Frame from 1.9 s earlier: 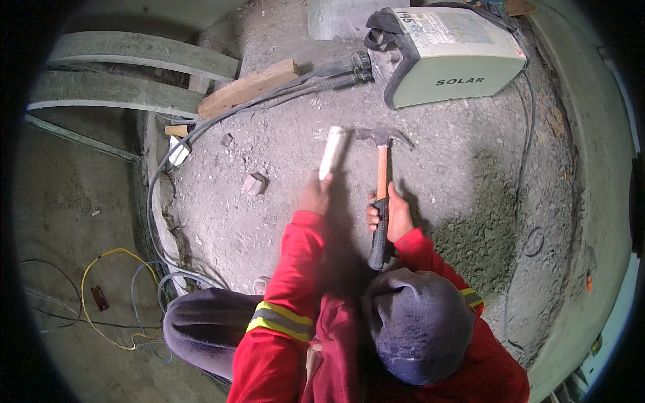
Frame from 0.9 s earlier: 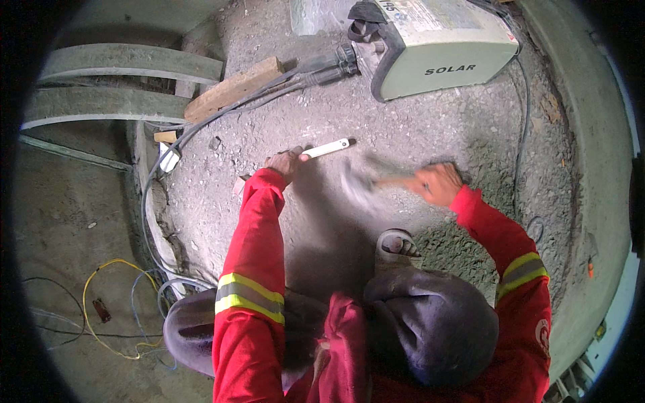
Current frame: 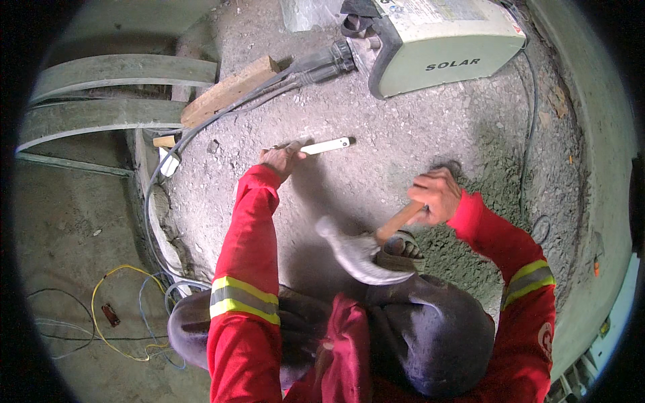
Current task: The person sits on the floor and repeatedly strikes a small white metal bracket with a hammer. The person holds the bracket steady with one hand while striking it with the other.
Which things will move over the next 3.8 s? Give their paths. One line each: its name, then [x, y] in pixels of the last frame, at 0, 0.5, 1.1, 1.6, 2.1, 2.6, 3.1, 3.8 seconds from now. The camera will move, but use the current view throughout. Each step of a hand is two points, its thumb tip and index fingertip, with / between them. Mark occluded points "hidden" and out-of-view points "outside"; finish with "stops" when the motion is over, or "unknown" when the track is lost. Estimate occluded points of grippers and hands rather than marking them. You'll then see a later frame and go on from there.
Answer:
claw hammer with wooden handle and black grip: [400, 220] [400, 185] [391, 175] [389, 210] [391, 190] [390, 191] [384, 211] [380, 162]
small white metal bracket: [321, 147] [319, 146] [321, 151] [313, 157] [313, 155] [312, 153] [314, 152] [304, 147]
left hand: [303, 153]/[303, 146] [299, 152]/[301, 146] [304, 159]/[301, 151] [296, 163]/[292, 159] [296, 162]/[292, 158] [294, 159]/[290, 156] [296, 157]/[296, 147] [291, 151]/[293, 144]
right hand: [408, 216]/[416, 197] [407, 186]/[417, 172] [397, 184]/[414, 178] [394, 210]/[405, 197] [397, 196]/[407, 181] [393, 192]/[406, 176] [390, 218]/[399, 203] [388, 175]/[407, 169]

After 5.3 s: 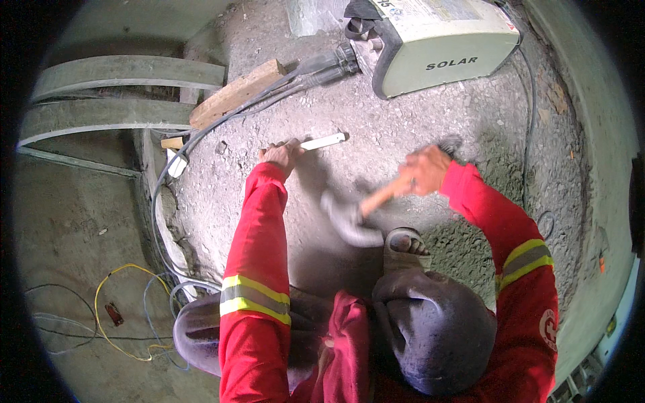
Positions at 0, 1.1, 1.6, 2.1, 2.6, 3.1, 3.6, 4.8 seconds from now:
claw hammer with wooden handle and black grip: [388, 192] [392, 189] [383, 177] [373, 176] [395, 204] [392, 196] [389, 186] [386, 148]
small white metal bracket: [317, 143] [314, 161] [315, 154] [309, 142] [322, 169] [323, 168] [319, 155] [327, 141]
left hand: [298, 150]/[297, 147] [297, 166]/[296, 160] [297, 161]/[294, 158] [290, 156]/[291, 154] [306, 174]/[306, 167] [309, 174]/[309, 164] [307, 163]/[302, 157] [315, 151]/[305, 156]
right hand: [397, 192]/[409, 176] [397, 195]/[408, 184] [391, 189]/[405, 182] [382, 183]/[397, 176] [404, 215]/[416, 210] [404, 204]/[417, 195] [400, 194]/[416, 190] [396, 167]/[391, 192]

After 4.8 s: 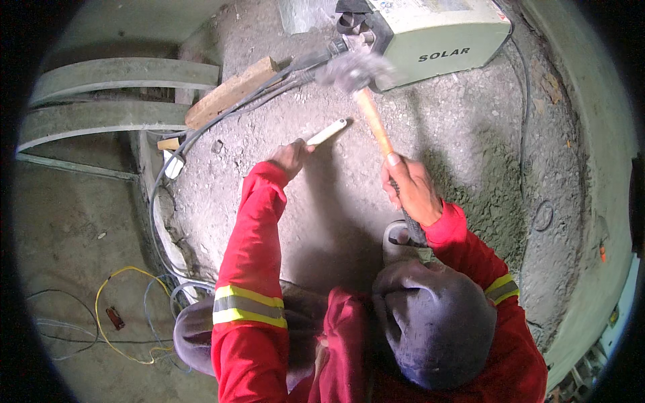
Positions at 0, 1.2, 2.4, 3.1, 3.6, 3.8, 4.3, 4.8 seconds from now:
claw hammer with wooden handle and black grip: [382, 139] [421, 142] [427, 183] [383, 201] [383, 198] [376, 170] [381, 200] [384, 193]
small white metal bracket: [322, 135] [326, 137] [297, 152] [305, 160] [304, 158] stops
left hand: [311, 146]/[301, 151] [316, 146]/[305, 154] [294, 170]/[289, 172] [289, 170]/[286, 164] [286, 166]/[284, 160] stops
right hand: [392, 157]/[388, 182] [416, 162]/[401, 183] [416, 208]/[424, 222] [401, 183]/[404, 178] [400, 179]/[398, 174] [407, 175]/[407, 169] [402, 185]/[400, 181] [399, 169]/[399, 166]

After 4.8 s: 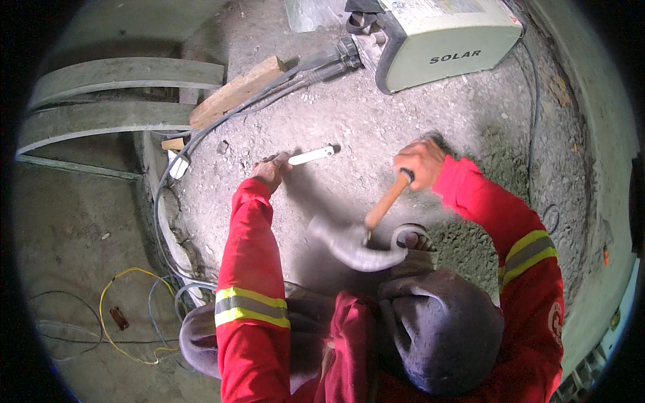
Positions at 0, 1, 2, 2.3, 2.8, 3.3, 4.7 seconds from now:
claw hammer with wooden handle and black grip: [390, 197] [411, 174] [379, 179] [398, 149] [409, 181] [408, 182] [372, 174]
small white metal bracket: [306, 157] [317, 170] [313, 158] [302, 164] [301, 163] [346, 189] [334, 164]
left hand: [286, 168]/[286, 160] [301, 179]/[299, 173] [298, 171]/[295, 166] [290, 175]/[287, 171] [289, 182]/[285, 175] [349, 213]/[338, 204] [340, 177]/[345, 184]
right hand: [405, 173]/[405, 170] [410, 211]/[419, 214] [386, 193]/[393, 191] [389, 183]/[393, 182] [416, 203]/[422, 196] [413, 192]/[413, 212] [380, 177]/[377, 198]

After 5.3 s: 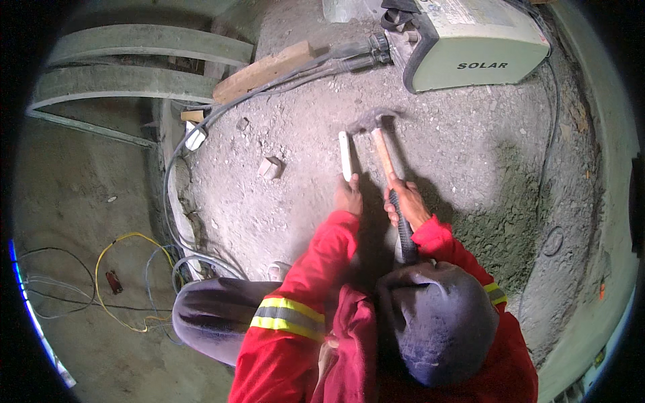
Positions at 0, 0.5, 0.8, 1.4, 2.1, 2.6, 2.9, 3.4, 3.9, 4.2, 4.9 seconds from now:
claw hammer with wooden handle and black grip: [388, 169] [418, 150] [441, 144] [401, 150] [367, 158] [386, 161] [403, 142] [391, 139] [366, 169] [426, 135] [423, 147]
small white metal bracket: [346, 159] [339, 151] [334, 147] [338, 146] [327, 151] [341, 151] [338, 153] [338, 152] [323, 164] [343, 158] [342, 157]
left hand: [353, 174]/[350, 178] [341, 168]/[339, 171] [336, 162]/[336, 167] [338, 160]/[337, 168] [334, 164]/[334, 170] [344, 164]/[350, 171] [341, 170]/[341, 174] [340, 169]/[344, 177] [333, 176]/[337, 183] [350, 172]/[355, 180] [347, 170]/[355, 181]
right hand: [395, 174]/[390, 197] [426, 162]/[405, 182] [420, 165]/[393, 175] [397, 161]/[381, 180] [372, 163]/[372, 188] [393, 167]/[383, 188] [408, 151]/[391, 177] [395, 148]/[387, 176] [373, 169]/[375, 194] [421, 155]/[401, 179] [410, 169]/[395, 190]

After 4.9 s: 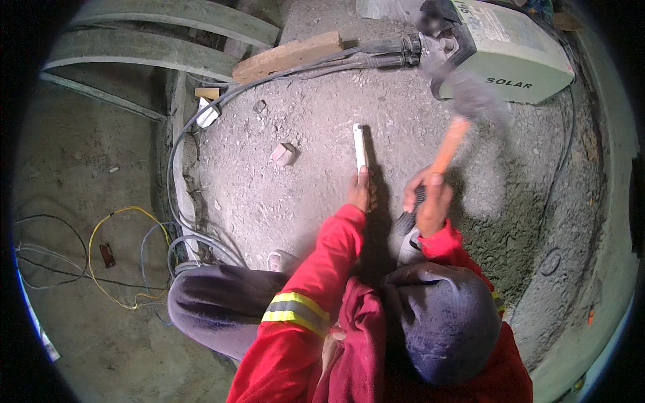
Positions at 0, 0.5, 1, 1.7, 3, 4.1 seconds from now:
claw hammer with wooden handle and black grip: [446, 153] [450, 140] [414, 148] [438, 125] [420, 157] [408, 184]
small white metal bracket: [360, 151] [357, 154] [357, 150] [343, 153] [356, 157] [370, 165]
left hand: [363, 165]/[370, 177] [358, 169]/[369, 179] [354, 168]/[366, 179] [343, 164]/[359, 173] [355, 171]/[368, 181] [371, 181]/[375, 192]
right hand: [431, 173]/[413, 191] [446, 159]/[424, 182] [419, 157]/[408, 183] [429, 143]/[408, 167] [415, 171]/[406, 194] [407, 206]/[404, 212]

